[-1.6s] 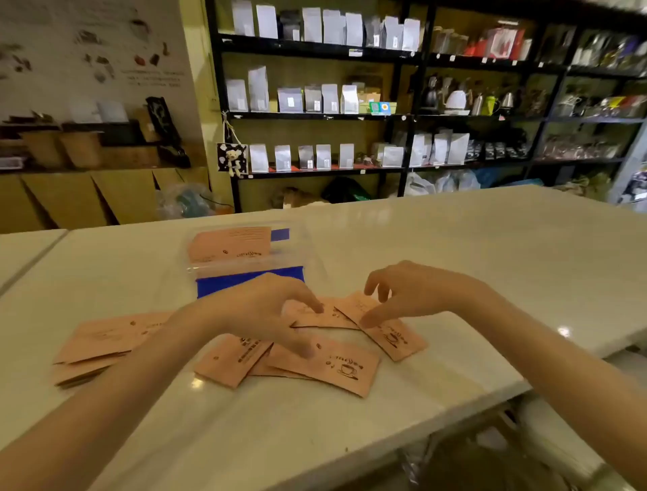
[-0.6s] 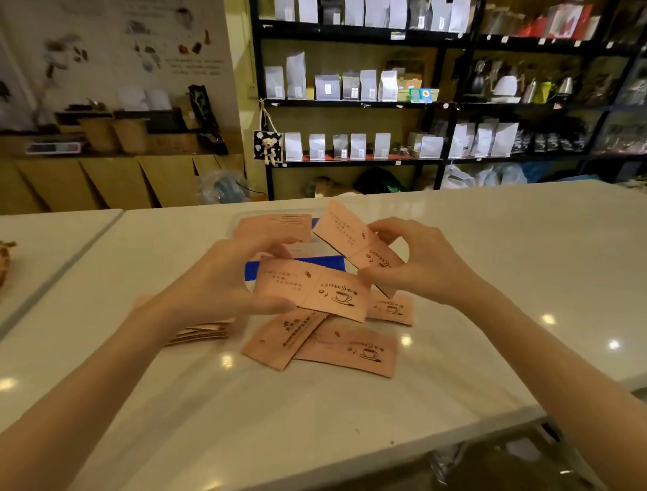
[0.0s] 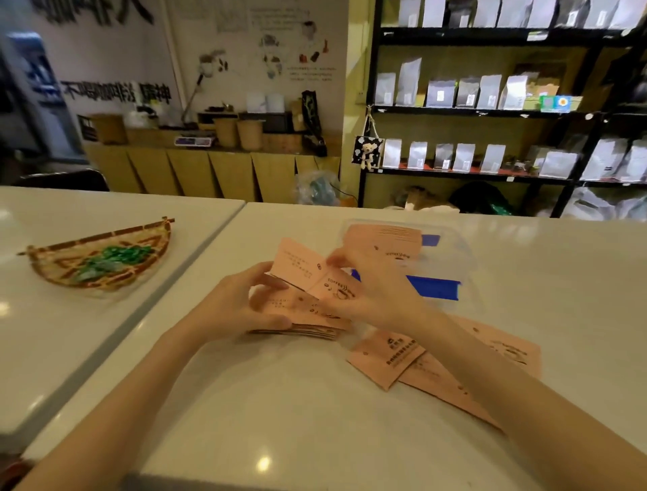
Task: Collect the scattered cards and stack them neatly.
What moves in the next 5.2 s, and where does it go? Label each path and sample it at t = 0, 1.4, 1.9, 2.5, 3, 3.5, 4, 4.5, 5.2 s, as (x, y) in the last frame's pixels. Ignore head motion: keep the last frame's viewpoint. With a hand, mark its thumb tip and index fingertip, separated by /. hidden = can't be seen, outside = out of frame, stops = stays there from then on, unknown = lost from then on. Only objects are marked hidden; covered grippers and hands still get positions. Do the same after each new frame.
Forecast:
brown printed paper card: (315, 275) (297, 303) (297, 303) hidden hidden hidden hidden hidden hidden
brown printed paper card: (389, 354) (410, 346) (402, 282) (313, 296) hidden hidden hidden hidden hidden
brown printed paper card: (445, 383) (447, 377) (473, 314) (350, 249) (298, 295) stops
brown printed paper card: (495, 344) (495, 344) (495, 344) (495, 344) (495, 344) (495, 344) (495, 344) (504, 348) (423, 261)
left hand: (296, 320)/(288, 262) (418, 374)/(397, 324) (398, 308)/(385, 257) (304, 316)/(299, 273) (292, 317)/(272, 258) (390, 288)/(394, 258) (482, 355)/(478, 296) (467, 355)/(466, 305) (390, 270)/(390, 220)
right hand: (314, 298)/(321, 256) (458, 404)/(451, 352) (476, 340)/(476, 295) (349, 268)/(362, 233) (299, 306)/(306, 275) (387, 294)/(383, 260) (497, 347)/(494, 301) (500, 371)/(503, 336) (433, 282)/(432, 245)

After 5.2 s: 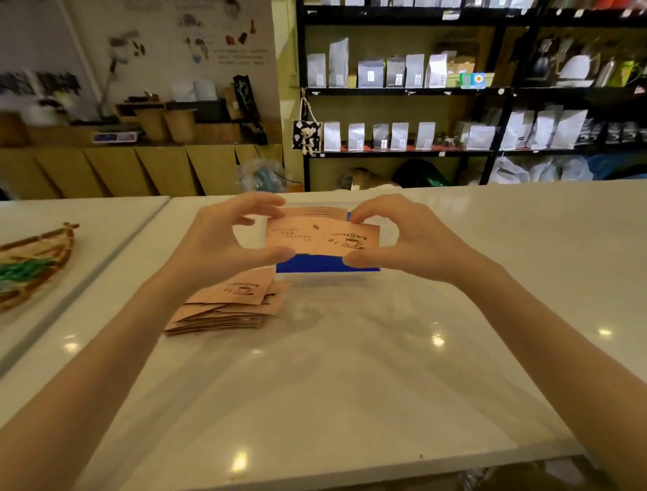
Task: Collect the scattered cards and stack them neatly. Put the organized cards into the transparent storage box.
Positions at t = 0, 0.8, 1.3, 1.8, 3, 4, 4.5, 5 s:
brown printed paper card: (321, 236) (213, 293) (216, 294) hidden hidden hidden hidden hidden
stack of brown paper cards: (224, 310) (224, 310) (224, 310) (215, 303) (297, 289) (306, 294) (300, 292) (298, 293)
left hand: (298, 249)/(293, 199) (185, 308)/(191, 278) (197, 295)/(210, 268) (195, 313)/(207, 293) (287, 303)/(290, 266) (284, 309)/(267, 251) (275, 305)/(271, 254) (280, 308)/(274, 278)
right hand: (340, 256)/(340, 220) (219, 314)/(231, 277) (214, 289)/(215, 266) (221, 306)/(222, 287) (324, 299)/(321, 264) (332, 300)/(339, 257) (327, 305)/(331, 254) (327, 302)/(324, 269)

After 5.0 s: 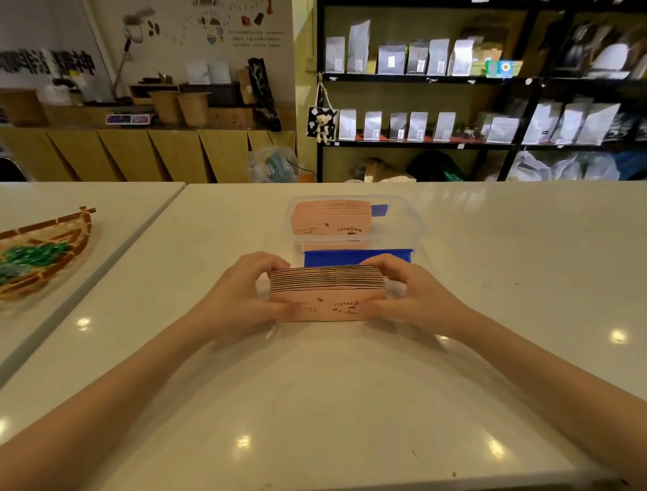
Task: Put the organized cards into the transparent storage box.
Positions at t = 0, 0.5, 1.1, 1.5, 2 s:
stack of brown paper cards: (328, 293) (344, 202) (336, 226) stops
left hand: (306, 306)/(301, 275) (316, 217)/(315, 181) (317, 236)/(313, 220) (313, 233)/(311, 212) (308, 231)/(303, 216)
right hand: (354, 303)/(351, 268) (374, 215)/(370, 179) (358, 232)/(355, 218) (358, 227)/(354, 203) (366, 174)/(362, 199)

